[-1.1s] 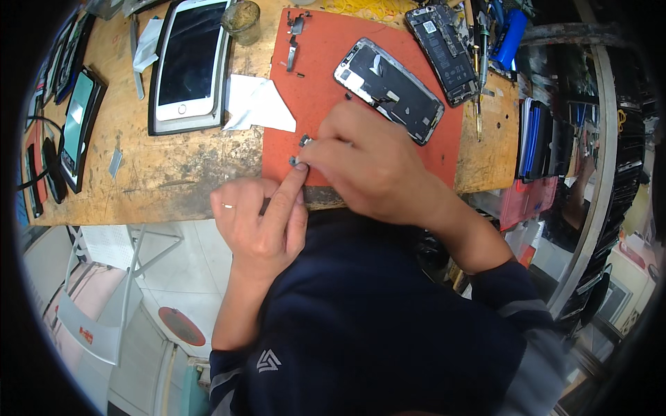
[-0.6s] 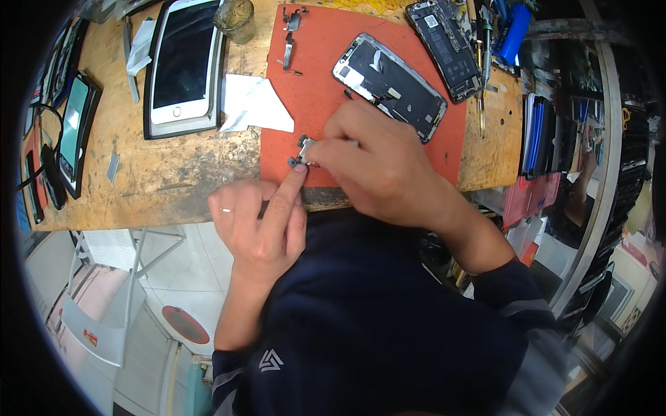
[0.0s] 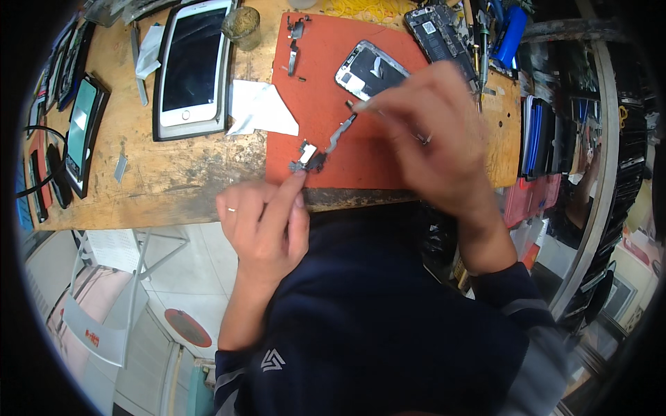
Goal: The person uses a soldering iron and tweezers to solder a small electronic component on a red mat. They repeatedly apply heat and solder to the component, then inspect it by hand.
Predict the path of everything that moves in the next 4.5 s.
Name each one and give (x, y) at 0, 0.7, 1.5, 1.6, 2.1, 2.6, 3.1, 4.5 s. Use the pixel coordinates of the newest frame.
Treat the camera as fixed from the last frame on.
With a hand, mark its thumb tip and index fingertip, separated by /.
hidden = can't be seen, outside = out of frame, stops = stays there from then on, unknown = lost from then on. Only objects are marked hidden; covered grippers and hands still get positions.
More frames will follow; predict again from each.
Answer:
small black flex cable component: (310, 157) (325, 169) (348, 135) (345, 135) (355, 103) (333, 115) (343, 139) (320, 147)
left hand: (294, 196)/(297, 176) (297, 161)/(299, 149) (318, 135)/(312, 74) (321, 139)/(323, 85) (331, 146)/(321, 130) (325, 131)/(320, 137) (295, 142)/(287, 76) (303, 160)/(301, 116)
right hand: (395, 110)/(397, 106) (354, 150)/(353, 133) (369, 126)/(358, 142) (365, 126)/(352, 143) (375, 122)/(373, 117) (357, 135)/(360, 120) (374, 124)/(350, 145) (347, 157)/(336, 141)

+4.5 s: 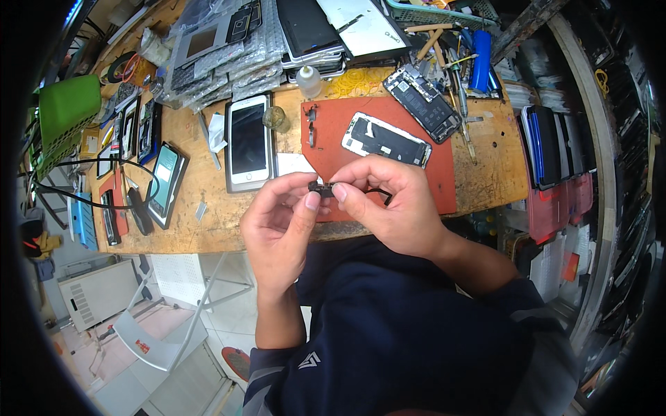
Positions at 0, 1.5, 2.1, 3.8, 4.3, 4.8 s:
small black flex cable component: (324, 189) (329, 190) (329, 190) (334, 193) (340, 196) (335, 197)
left hand: (315, 198)/(311, 173) (316, 193)/(312, 177) (317, 198)/(313, 178) (330, 199)/(308, 165) (327, 200)/(328, 186) (313, 203)/(303, 183)
right hand: (339, 193)/(332, 185) (337, 199)/(339, 201) (340, 195)/(343, 202) (346, 204)/(351, 202) (348, 202)/(359, 202) (347, 207)/(358, 205)

